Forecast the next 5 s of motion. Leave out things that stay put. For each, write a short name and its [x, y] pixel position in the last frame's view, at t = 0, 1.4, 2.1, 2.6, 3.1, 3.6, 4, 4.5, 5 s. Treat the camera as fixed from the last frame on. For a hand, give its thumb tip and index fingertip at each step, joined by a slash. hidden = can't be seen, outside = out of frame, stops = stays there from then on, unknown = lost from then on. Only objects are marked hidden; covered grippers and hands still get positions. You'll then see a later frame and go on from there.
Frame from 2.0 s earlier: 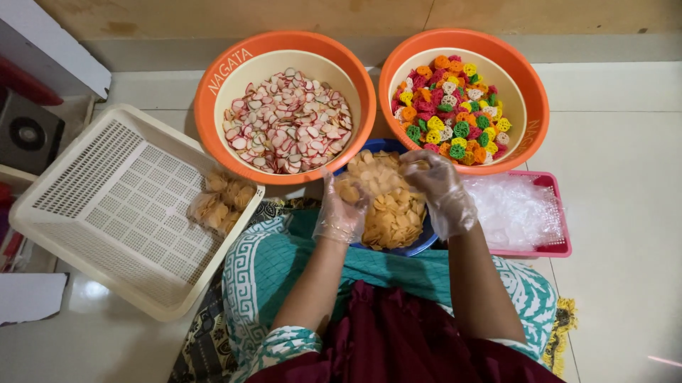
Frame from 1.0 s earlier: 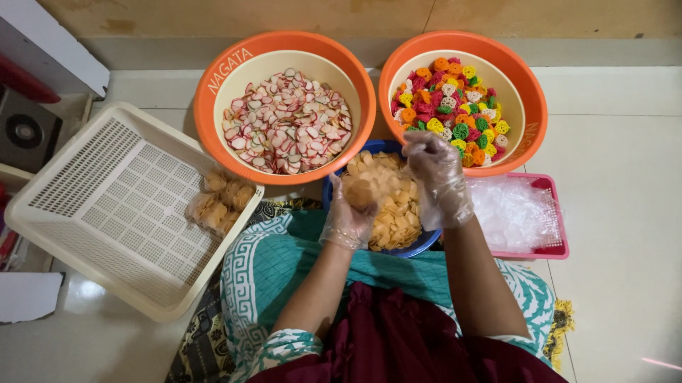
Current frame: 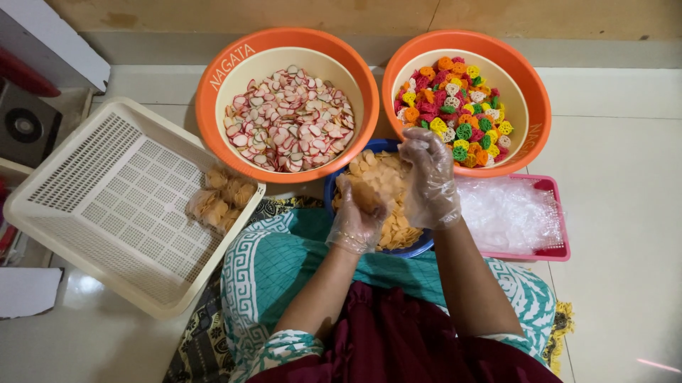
clear plastic bag of tan crackers: [368, 194] [352, 186] [361, 188] [362, 186] [362, 186] [357, 185] [351, 179] stops
handful of tan crackers: hidden hidden hidden hidden hidden hidden hidden [380, 215] [423, 133]
left hand: [342, 170]/[367, 188] [322, 169]/[348, 180] [329, 167]/[357, 182] [330, 164]/[358, 182] [330, 166]/[356, 185] [328, 163]/[353, 177] [318, 161]/[343, 177] [317, 167]/[343, 179] [323, 163]/[349, 176]
right hand: [407, 141]/[404, 129] [400, 193]/[403, 194] [386, 175]/[387, 161] [383, 175]/[384, 162] [392, 169]/[384, 158] [407, 145]/[405, 137] [366, 210]/[379, 214] [378, 218]/[380, 219] [409, 137]/[410, 130]

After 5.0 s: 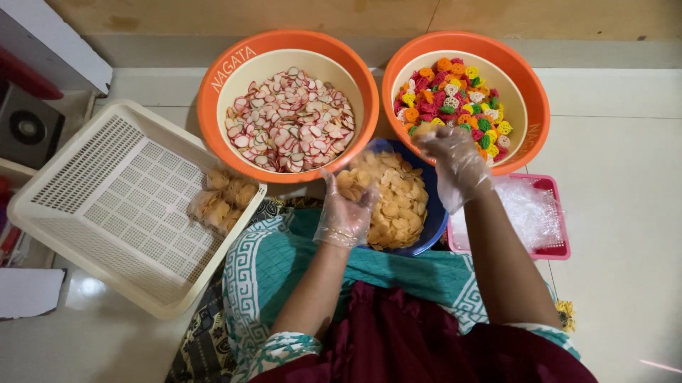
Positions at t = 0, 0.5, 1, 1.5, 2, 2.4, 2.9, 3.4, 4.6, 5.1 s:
clear plastic bag of tan crackers: [357, 179] [362, 177] [356, 174] [358, 172] [358, 172] [357, 175] [363, 176] [364, 176] [346, 171] [349, 170]
handful of tan crackers: hidden hidden hidden hidden hidden [410, 179] [397, 131] hidden hidden hidden
left hand: [324, 164]/[350, 177] [329, 161]/[358, 173] [324, 161]/[350, 168] [324, 163]/[346, 173] [328, 169]/[346, 182] [323, 165]/[345, 179] [326, 160]/[356, 180] [327, 158]/[357, 178] [315, 167]/[338, 170] [317, 166]/[339, 169]
right hand: [410, 138]/[410, 131] [377, 153]/[375, 134] [412, 148]/[411, 138] [366, 222]/[376, 205] [380, 214]/[386, 219] [408, 195]/[406, 201] [387, 126]/[390, 123] [372, 151]/[373, 144] [365, 204]/[371, 198] [390, 179]/[389, 178]

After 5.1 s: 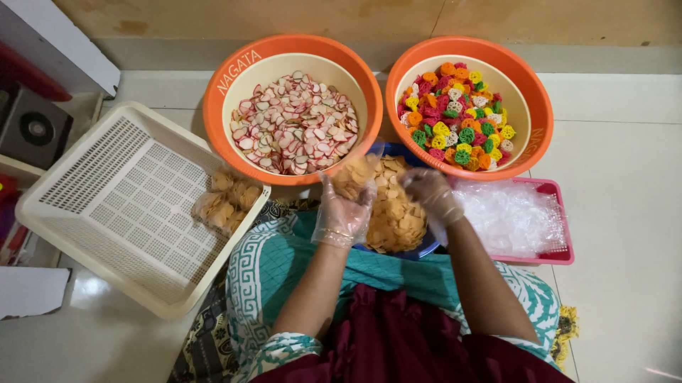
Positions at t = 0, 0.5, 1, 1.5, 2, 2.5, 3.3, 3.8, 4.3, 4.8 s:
clear plastic bag of tan crackers: [356, 176] [367, 181] [371, 182] [365, 178] [362, 173] [369, 176] [334, 166] [344, 170] [350, 171] [353, 171]
left hand: [324, 171]/[346, 175] [333, 165]/[357, 187] [345, 175]/[365, 184] [333, 169]/[356, 186] [332, 165]/[357, 171] [338, 161]/[352, 190] [309, 167]/[332, 168] [315, 164]/[339, 166] [324, 165]/[346, 170] [326, 164]/[349, 168]
right hand: [397, 186]/[396, 184] [398, 153]/[389, 146] [391, 161]/[382, 157] [399, 158]/[397, 150] [364, 207]/[367, 198] [396, 138]/[395, 141] [357, 191]/[356, 182] [392, 216]/[383, 201] [379, 176]/[385, 164] [369, 220]/[375, 195]

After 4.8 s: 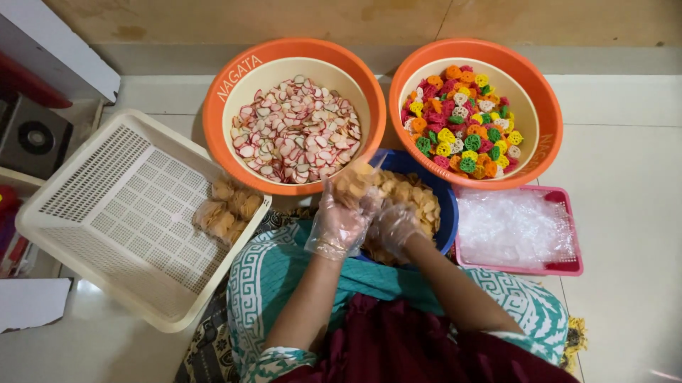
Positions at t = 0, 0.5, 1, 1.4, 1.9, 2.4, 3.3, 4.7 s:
clear plastic bag of tan crackers: [355, 181] [361, 186] [366, 190] [376, 194] [377, 200] [374, 193] [369, 191] [376, 204]
few tan crackers: hidden hidden [417, 175] [405, 166] hidden hidden hidden hidden
left hand: [326, 174]/[350, 177] [333, 182]/[356, 187] [336, 182]/[358, 188] [348, 181]/[370, 194] [355, 184]/[375, 196] [342, 179]/[367, 187] [341, 182]/[366, 181] [355, 184]/[376, 195]
right hand: [372, 229]/[377, 202] [382, 217]/[386, 217] [418, 170]/[417, 162] [407, 156]/[405, 151] [397, 179]/[384, 171] [429, 166]/[423, 162] [409, 220]/[410, 215] [399, 187]/[384, 187]

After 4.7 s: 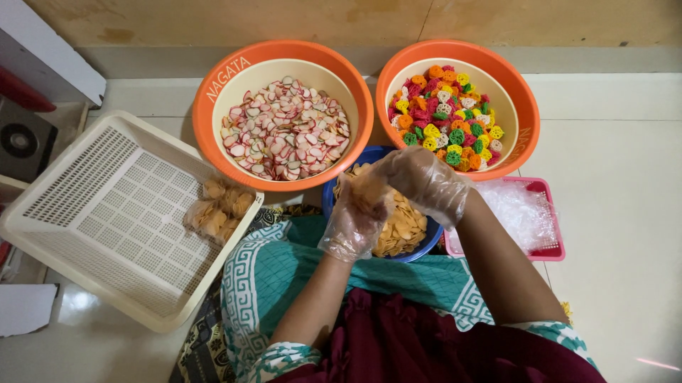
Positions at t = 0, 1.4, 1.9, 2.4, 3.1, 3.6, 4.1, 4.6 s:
clear plastic bag of tan crackers: [367, 189] [360, 178] [360, 178] [367, 185] [371, 190] [371, 185] [384, 185] [395, 199]
few tan crackers: hidden hidden [414, 195] [396, 158] hidden hidden hidden hidden
left hand: [345, 172]/[366, 183] [334, 171]/[357, 171] [334, 174]/[356, 174] [344, 172]/[362, 180] [348, 169]/[368, 183] [347, 167]/[365, 183] [347, 173]/[370, 169] [398, 173]/[394, 169]
right hand: [388, 170]/[373, 172] [405, 222]/[406, 219] [404, 203]/[409, 200] [400, 151]/[399, 149] [389, 173]/[382, 168] [402, 155]/[397, 147] [402, 168]/[402, 170] [405, 187]/[408, 188]

